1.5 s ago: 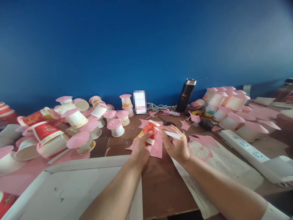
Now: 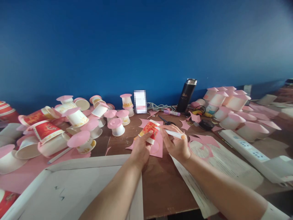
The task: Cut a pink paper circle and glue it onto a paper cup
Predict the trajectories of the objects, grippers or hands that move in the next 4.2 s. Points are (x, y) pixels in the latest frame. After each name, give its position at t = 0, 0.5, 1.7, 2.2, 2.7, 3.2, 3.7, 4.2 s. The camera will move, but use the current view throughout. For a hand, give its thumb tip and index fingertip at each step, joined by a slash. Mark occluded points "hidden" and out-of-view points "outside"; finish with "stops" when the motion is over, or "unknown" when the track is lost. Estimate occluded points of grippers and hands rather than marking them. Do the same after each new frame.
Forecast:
red and gold paper cup: (149, 131) (149, 130) (143, 123) (143, 123) (147, 123) (150, 124) stops
white glue pen with orange end: (173, 134) (173, 134) (167, 132) (167, 135) stops
left hand: (152, 131)/(151, 129) (151, 131)/(149, 128) (154, 135)/(151, 135) (151, 133)/(148, 130) unknown
right hand: (163, 130)/(159, 128) (163, 131)/(159, 128) (162, 130)/(160, 125) (162, 134)/(158, 127) (161, 136)/(156, 128) stops

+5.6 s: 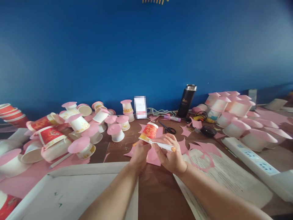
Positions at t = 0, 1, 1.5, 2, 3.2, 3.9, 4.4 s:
left hand: (155, 144)/(155, 136) (156, 142)/(151, 133) (154, 142)/(149, 133) (152, 141)/(146, 132) (149, 139)/(145, 130) (148, 138)/(145, 131) (147, 138)/(145, 133)

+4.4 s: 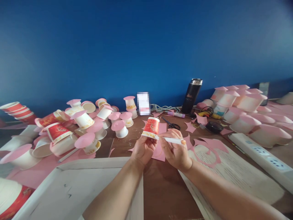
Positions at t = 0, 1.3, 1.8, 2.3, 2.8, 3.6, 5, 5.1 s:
red and gold paper cup: (151, 128) (158, 128) (163, 127) (155, 125) stops
white glue pen with orange end: (173, 140) hidden hidden (169, 135) (171, 133) (169, 136) (173, 134) (174, 133)
left hand: (151, 134)/(149, 129) (155, 135)/(156, 130) (164, 138)/(165, 139) (157, 134)/(157, 135) (158, 134)/(158, 135) (158, 134)/(159, 135) (157, 134)/(156, 134) (157, 134)/(156, 134)
right hand: (162, 140)/(158, 137) (163, 128)/(161, 127) (164, 127)/(167, 125) (163, 135)/(159, 133) (163, 133)/(159, 132) (163, 134)/(158, 131) (164, 134)/(160, 132) (165, 134)/(161, 132)

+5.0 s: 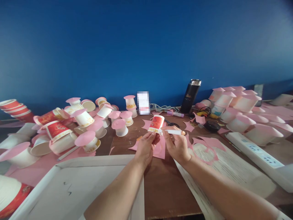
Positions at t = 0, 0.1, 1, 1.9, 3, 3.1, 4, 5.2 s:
right hand: (165, 132)/(161, 130) (165, 132)/(161, 131) (167, 130)/(164, 128) (166, 125)/(166, 125) (163, 134)/(159, 129) (162, 134)/(159, 129) (166, 131)/(161, 129) (163, 132)/(159, 130)

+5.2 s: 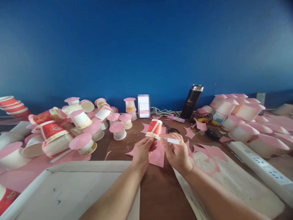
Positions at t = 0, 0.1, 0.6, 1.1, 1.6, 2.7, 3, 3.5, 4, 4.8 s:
red and gold paper cup: (154, 128) (155, 128) (155, 129) (155, 129) (154, 130) (154, 128) (160, 130) (160, 130) (153, 129) (154, 129)
white glue pen with orange end: (172, 141) (173, 140) (173, 140) (173, 140) (176, 140) (180, 134) (179, 136) (177, 140) (175, 144) (172, 143)
left hand: (156, 137)/(155, 137) (155, 137)/(154, 137) (155, 137)/(154, 138) (156, 137)/(156, 138) (153, 137)/(152, 137) (150, 136)/(150, 136) (153, 138)/(154, 137) (160, 140)/(159, 141) (156, 137)/(156, 139) (157, 137)/(157, 139)
right hand: (163, 139)/(159, 136) (163, 139)/(159, 136) (164, 138)/(160, 136) (163, 138)/(159, 135) (166, 138)/(161, 136) (172, 131)/(170, 127) (168, 129)/(165, 129) (166, 130)/(166, 129) (165, 142)/(160, 137) (163, 140)/(159, 137)

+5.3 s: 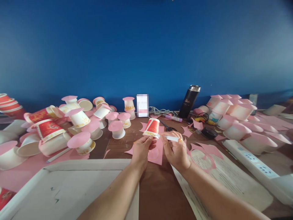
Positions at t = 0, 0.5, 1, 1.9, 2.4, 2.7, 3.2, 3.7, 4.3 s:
left hand: (155, 135)/(155, 136) (154, 135)/(153, 136) (151, 135)/(150, 136) stops

